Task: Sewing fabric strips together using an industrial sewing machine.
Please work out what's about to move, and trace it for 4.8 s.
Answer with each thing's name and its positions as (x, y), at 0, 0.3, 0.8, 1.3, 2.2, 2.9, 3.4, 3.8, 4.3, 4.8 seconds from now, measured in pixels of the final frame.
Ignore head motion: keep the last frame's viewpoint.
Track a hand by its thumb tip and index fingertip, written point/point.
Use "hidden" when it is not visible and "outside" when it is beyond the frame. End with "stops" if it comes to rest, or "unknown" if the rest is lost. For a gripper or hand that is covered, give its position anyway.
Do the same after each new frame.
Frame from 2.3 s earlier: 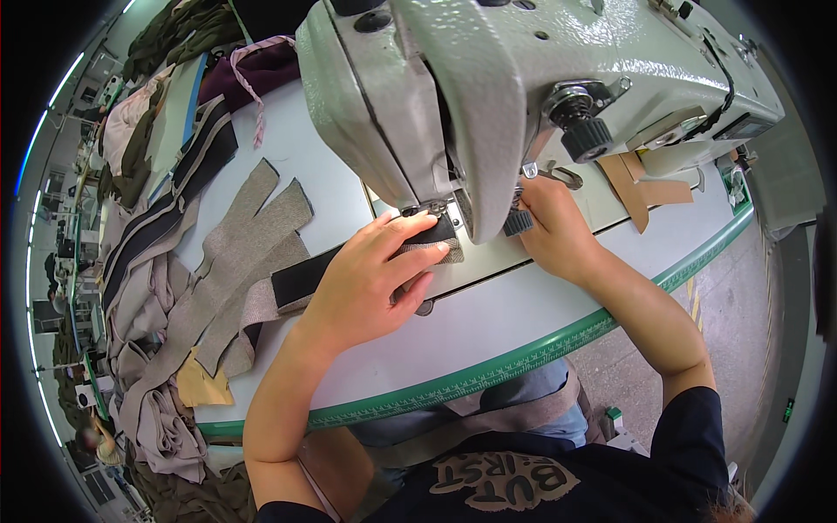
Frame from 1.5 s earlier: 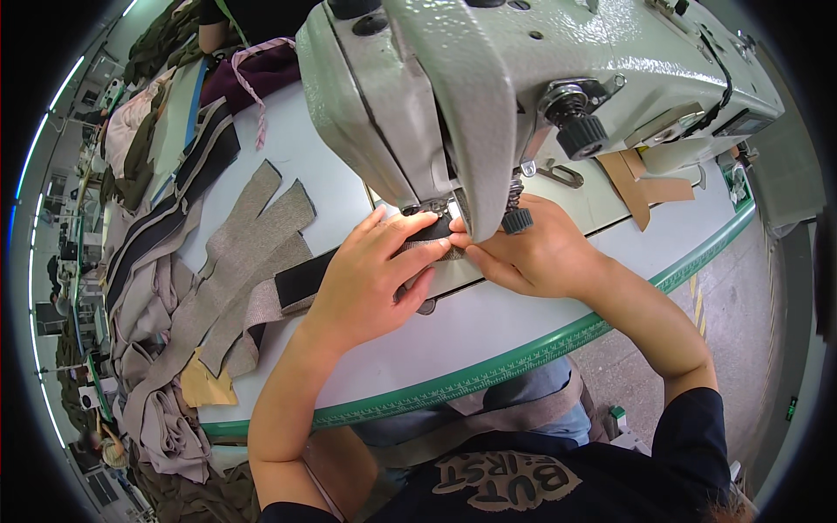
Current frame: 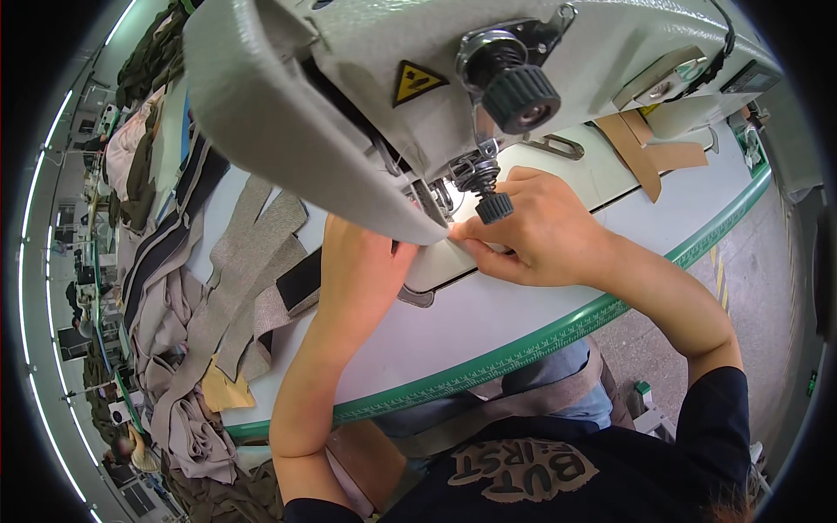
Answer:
left hand: (414, 230)/(407, 214) (416, 238)/(410, 215) (425, 232)/(398, 213) (429, 233)/(424, 213) (421, 237)/(422, 220) (423, 240)/(422, 224) (420, 247)/(432, 225) (419, 248)/(434, 229) (421, 248)/(432, 227) (425, 243)/(422, 224)
right hand: (479, 244)/(464, 238) (479, 244)/(460, 238) (480, 245)/(458, 238) (479, 246)/(458, 239) (483, 251)/(468, 242) (490, 249)/(471, 243) (484, 235)/(492, 234) (492, 247)/(462, 231) (484, 246)/(464, 227) (482, 240)/(485, 226)

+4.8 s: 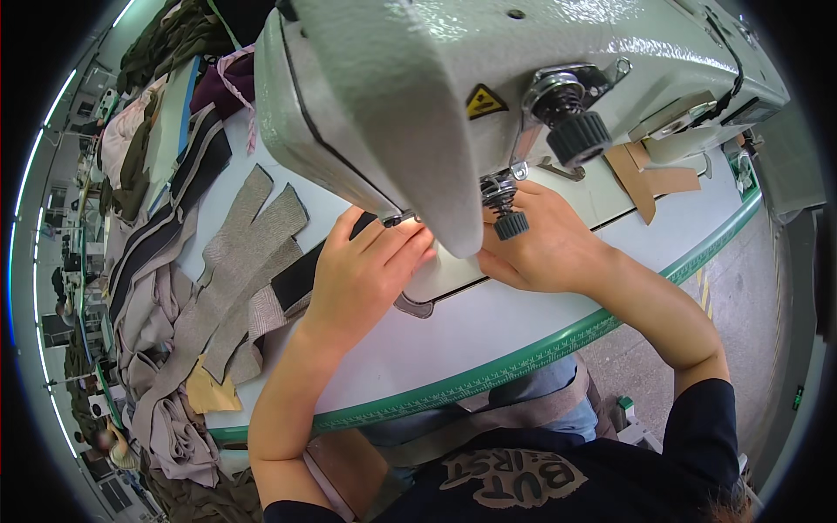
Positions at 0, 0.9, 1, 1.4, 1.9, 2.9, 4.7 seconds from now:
grey and black fabric strip: (301, 277) (296, 278) (296, 278) (295, 279) (292, 279) (284, 288) (344, 374)
grey and black fabric strip: (241, 310) (241, 310) (241, 310) (241, 310) (241, 310) (241, 310) (282, 301)
left hand: (424, 254)/(423, 235) (422, 247)/(417, 228) (425, 246)/(420, 225) (422, 240)/(418, 216) (425, 240)/(424, 215) (407, 225)/(403, 218) (260, 369)/(243, 357)
right hand: (481, 254)/(485, 241) (485, 230)/(485, 224) (487, 225)/(492, 215) (489, 197)/(501, 198) (486, 188)/(508, 198) (511, 222)/(510, 220) (322, 293)/(319, 283)

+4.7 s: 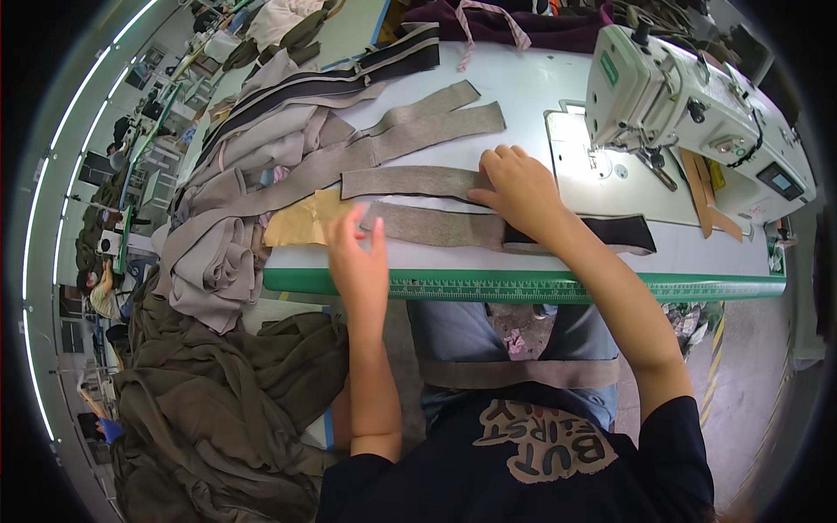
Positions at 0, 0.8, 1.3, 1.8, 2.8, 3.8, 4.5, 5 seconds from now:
grey and black fabric strip: (500, 231) (500, 231) (500, 231) (500, 231) (421, 223) (492, 182) (513, 180) (520, 180)
grey and black fabric strip: (432, 182) (583, 154) (524, 253) (496, 195) (394, 190) (427, 222) stops
left hand: (382, 223)/(367, 208) (387, 215)/(390, 221) (392, 221)/(375, 215) (390, 231)/(394, 228) (280, 120)/(279, 138) (566, 218)/(558, 212) (570, 223)/(575, 180) (576, 253)/(587, 218)
right hand: (486, 182)/(488, 173) (576, 144)/(560, 125) (409, 203)/(429, 207) (577, 156)/(591, 176) (494, 251)/(499, 231) (592, 233)/(599, 225) (594, 234)/(603, 228) (596, 250)/(595, 247)

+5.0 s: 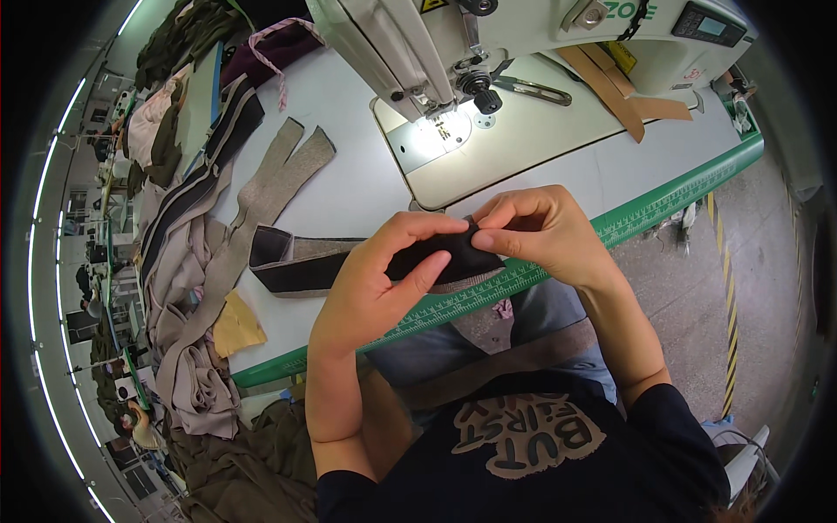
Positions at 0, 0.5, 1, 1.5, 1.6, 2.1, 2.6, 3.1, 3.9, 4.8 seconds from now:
grey and black fabric strip: (327, 272) (330, 273) (330, 274) (335, 275) (340, 277) (345, 279) stops
left hand: (452, 266)/(447, 218) (458, 264)/(438, 249) (454, 269)/(437, 259) (446, 292)/(446, 307) (446, 303)/(446, 319) (447, 317)/(446, 326) (450, 324)/(449, 327) (451, 325)/(449, 329) (456, 315)/(450, 330) (462, 291)/(448, 284)
right hand: (479, 247)/(479, 241) (481, 260)/(488, 250) (481, 262)/(493, 257) (492, 293)/(501, 292) (495, 297)/(504, 299) (500, 300)/(510, 305) (503, 299)/(513, 304) (502, 304)/(515, 311) (497, 297)/(502, 287) (491, 299)/(502, 277)

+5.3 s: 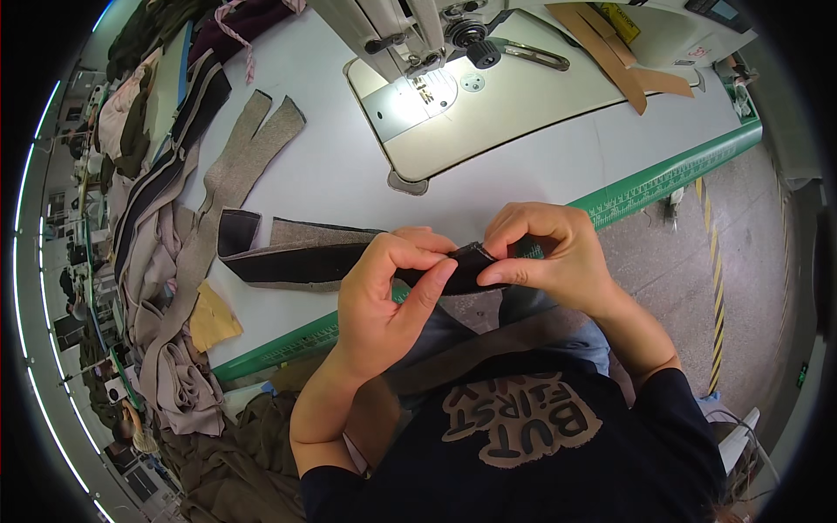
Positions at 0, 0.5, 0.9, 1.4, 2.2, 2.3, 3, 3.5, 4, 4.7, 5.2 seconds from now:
grey and black fabric strip: (303, 234) (305, 236) (304, 234) (300, 241) (305, 236) (299, 234) (274, 207) (275, 197) (279, 195) stops
grey and black fabric strip: (326, 264) (331, 265) (326, 265) (329, 272) (325, 265) (323, 260) (299, 217) (294, 207) (308, 203) (306, 200) (313, 196)
left hand: (450, 272)/(435, 261) (459, 275)/(446, 254) (455, 276)/(456, 268) (449, 299)/(465, 300) (441, 218)/(435, 205) (435, 184)/(429, 175) (420, 122)/(408, 119) (421, 143)/(422, 129) (430, 160)/(434, 140) (422, 163)/(435, 138) (421, 168)/(436, 137)
right hand: (482, 286)/(497, 262) (480, 289)/(497, 270) (481, 291)/(492, 273) (491, 292)/(496, 282) (478, 233)/(487, 214) (472, 207)/(479, 193) (470, 144)/(452, 138) (476, 142)/(452, 131) (482, 137)/(450, 128) (500, 164)/(462, 154) (503, 169)/(462, 155)

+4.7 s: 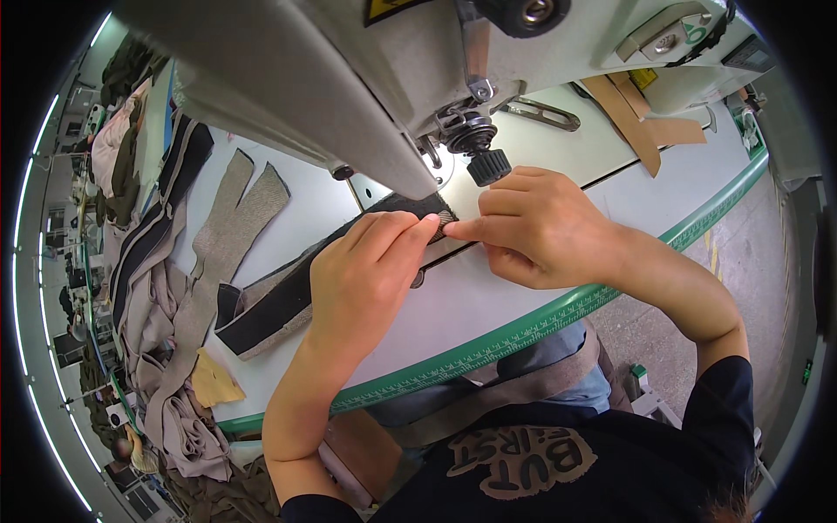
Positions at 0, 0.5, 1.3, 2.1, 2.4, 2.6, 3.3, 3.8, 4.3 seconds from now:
left hand: (417, 245)/(431, 219) (416, 248)/(432, 217) (415, 246)/(432, 218) (410, 243)/(430, 217) (405, 234)/(423, 211) (403, 232)/(421, 210) (406, 232)/(422, 209) stops
right hand: (500, 242)/(460, 236) (503, 247)/(460, 237) (503, 245)/(458, 236) (482, 242)/(455, 218) (476, 236)/(454, 210) (473, 232)/(451, 205) (473, 229)/(452, 206) (477, 232)/(444, 205) (478, 230)/(445, 202)

